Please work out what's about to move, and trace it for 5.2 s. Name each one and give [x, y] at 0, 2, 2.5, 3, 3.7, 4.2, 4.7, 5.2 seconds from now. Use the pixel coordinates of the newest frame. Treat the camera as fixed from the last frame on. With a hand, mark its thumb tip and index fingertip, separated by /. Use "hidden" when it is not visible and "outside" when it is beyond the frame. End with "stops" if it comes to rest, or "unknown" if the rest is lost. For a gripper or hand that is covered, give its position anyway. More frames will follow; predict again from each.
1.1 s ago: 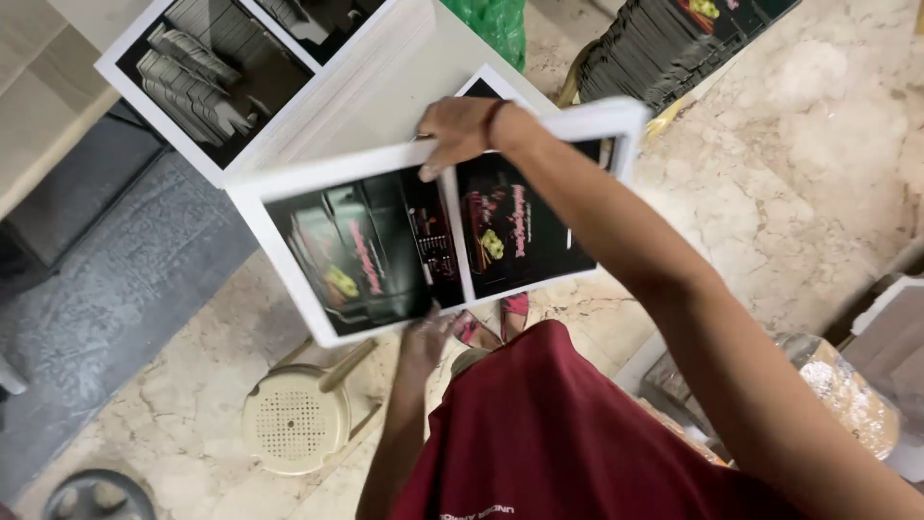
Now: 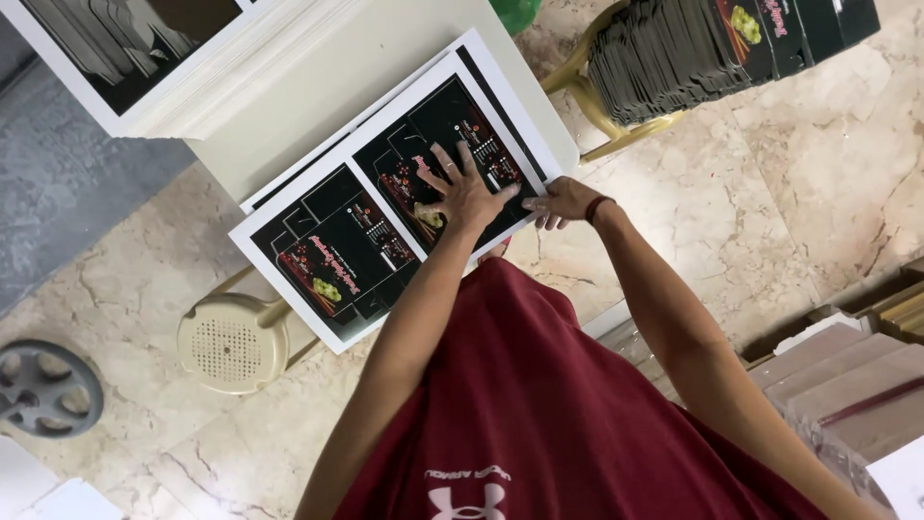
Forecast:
white-bordered die-cut printed sheets: [390, 209] [381, 193] [380, 208] [385, 212] [388, 209] [383, 205] [389, 210] [384, 215]
left hand: [513, 190]/[461, 146] [453, 240]/[466, 210] [449, 239]/[461, 208] [466, 228]/[464, 189] [470, 237]/[484, 178] [460, 228]/[491, 172] [446, 238]/[494, 215] [445, 235]/[484, 199]
right hand: [524, 207]/[536, 214] [483, 123]/[523, 145] unknown

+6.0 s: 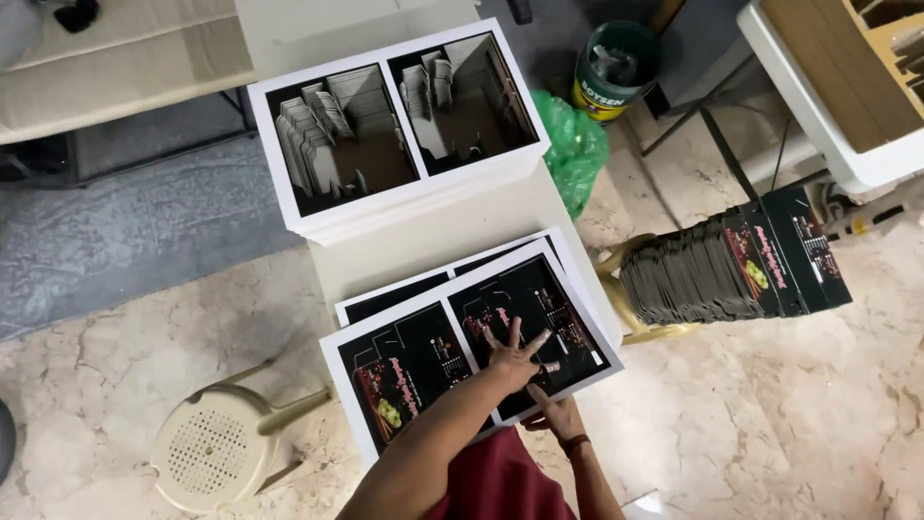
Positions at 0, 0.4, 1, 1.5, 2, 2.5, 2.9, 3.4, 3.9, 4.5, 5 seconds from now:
white-bordered die-cut printed sheets: [466, 354] [467, 349] [472, 351] [469, 358] [471, 356] [488, 365] [481, 347] [478, 337] [493, 339] [480, 342] [465, 349]
black printed flat box blanks: hidden hidden hidden [525, 333] [521, 323] [512, 312] [634, 340] [868, 242] [763, 255] [776, 255] [776, 255]
left hand: [503, 381]/[557, 367] [503, 396]/[538, 341] [525, 376]/[544, 346] [517, 380]/[544, 341] [584, 396]/[575, 378] [602, 417]/[579, 400] [587, 405]/[577, 375] [585, 371]/[570, 356] [592, 371]/[566, 359] [595, 372]/[576, 359] [558, 406]/[537, 354]
right hand: [526, 385]/[522, 400] [527, 381]/[522, 382] [531, 377]/[528, 381] [579, 380]/[571, 394] [630, 360]/[607, 361] [565, 332]/[561, 339] [694, 353]/[688, 346] outside [831, 280]/[816, 289] [680, 379]/[664, 371] [510, 409]/[507, 406]

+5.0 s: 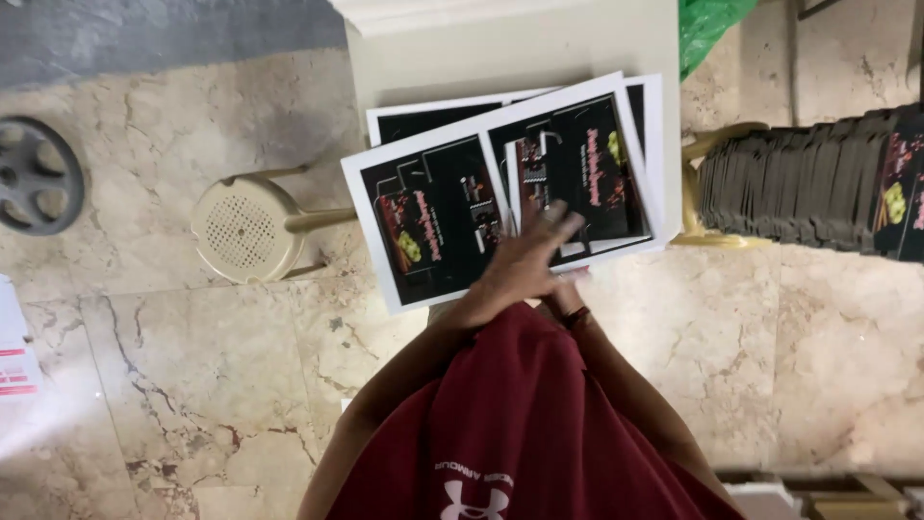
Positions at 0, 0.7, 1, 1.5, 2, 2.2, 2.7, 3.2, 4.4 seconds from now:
white-bordered die-cut printed sheets: [497, 195] [513, 193] [515, 198] [515, 195] [514, 200] [519, 192] [516, 190] [518, 202] [515, 10]
left hand: [579, 279]/[576, 219] [489, 250]/[476, 203] [456, 270]/[480, 221] [458, 272]/[497, 222] [451, 259]/[496, 222] [457, 255]/[497, 224] [415, 257]/[386, 215] [419, 248]/[375, 235] [355, 61]/[319, 56]
right hand: [526, 269]/[524, 266] [537, 250]/[538, 256] [500, 263]/[496, 271] [459, 276]/[468, 278] [451, 276]/[453, 279] [455, 271]/[455, 281] [547, 282]/[543, 296] [641, 188]/[661, 181] [709, 30]/[737, 19]

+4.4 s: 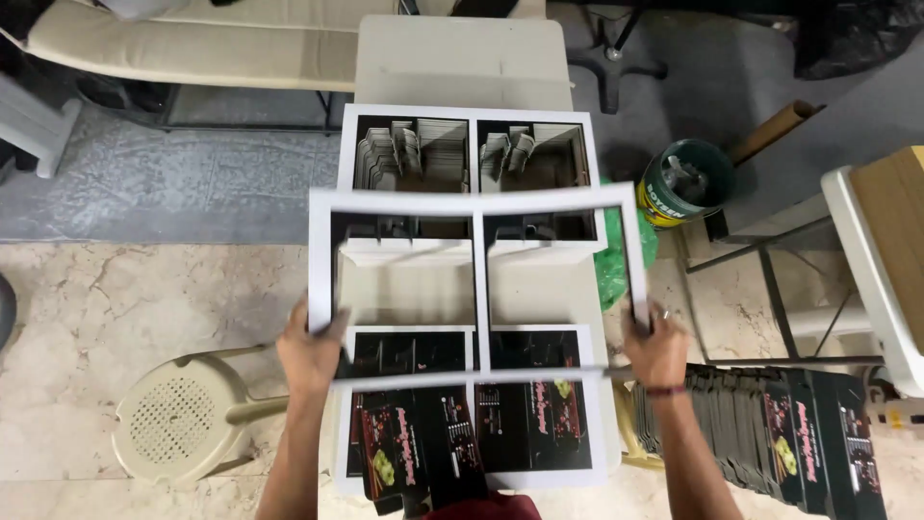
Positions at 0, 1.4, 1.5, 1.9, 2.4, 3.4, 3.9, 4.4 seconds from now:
white-bordered die-cut printed sheets: [479, 286] [469, 175] [474, 172] [469, 186] stops
black printed flat box blanks: [419, 448] [419, 448] [419, 448] [431, 438] [446, 460] [678, 471] [794, 428] [785, 425]
left hand: [349, 308]/[319, 299] [372, 258]/[381, 211] [381, 263]/[379, 194] [399, 424]/[347, 398] [403, 447]/[392, 426] [629, 452]/[614, 411] [750, 415]/[743, 359] [746, 384]/[750, 365]
right hand: [619, 314]/[637, 309] [563, 259]/[567, 242] [557, 268]/[557, 237] [492, 437]/[501, 403] [494, 453]/[495, 431] [747, 482]/[753, 473] [883, 456]/[888, 458] [861, 465]/[850, 472]

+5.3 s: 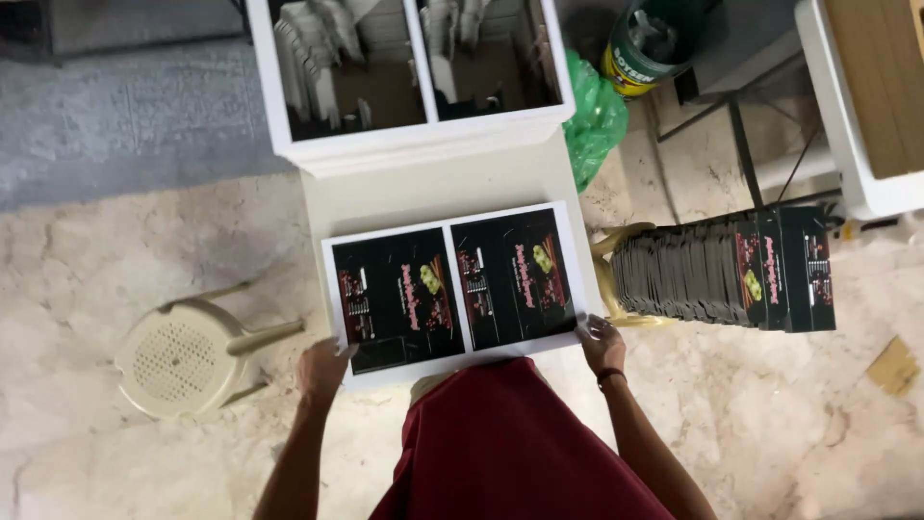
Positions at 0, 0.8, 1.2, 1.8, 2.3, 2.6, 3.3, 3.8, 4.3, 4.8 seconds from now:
white-bordered die-cut printed sheets: [456, 289] [457, 290] [453, 287] [452, 288] [452, 293] [458, 296] [468, 340] [458, 325] stops
left hand: [359, 345]/[340, 335] [344, 345]/[329, 338] [356, 346]/[332, 335] [357, 348]/[335, 332] [345, 354]/[329, 334] [346, 349]/[329, 334] [369, 406]/[341, 400] [567, 332]/[523, 283] [547, 332]/[522, 280] [538, 337]/[543, 284]
right hand: [577, 323]/[591, 317] [581, 310]/[597, 316] [580, 316]/[591, 317] [578, 314]/[590, 313] [565, 313]/[571, 317] [569, 320]/[572, 326] [575, 352]/[575, 359] [560, 351]/[564, 357] [548, 343]/[574, 344] [557, 303]/[561, 315]

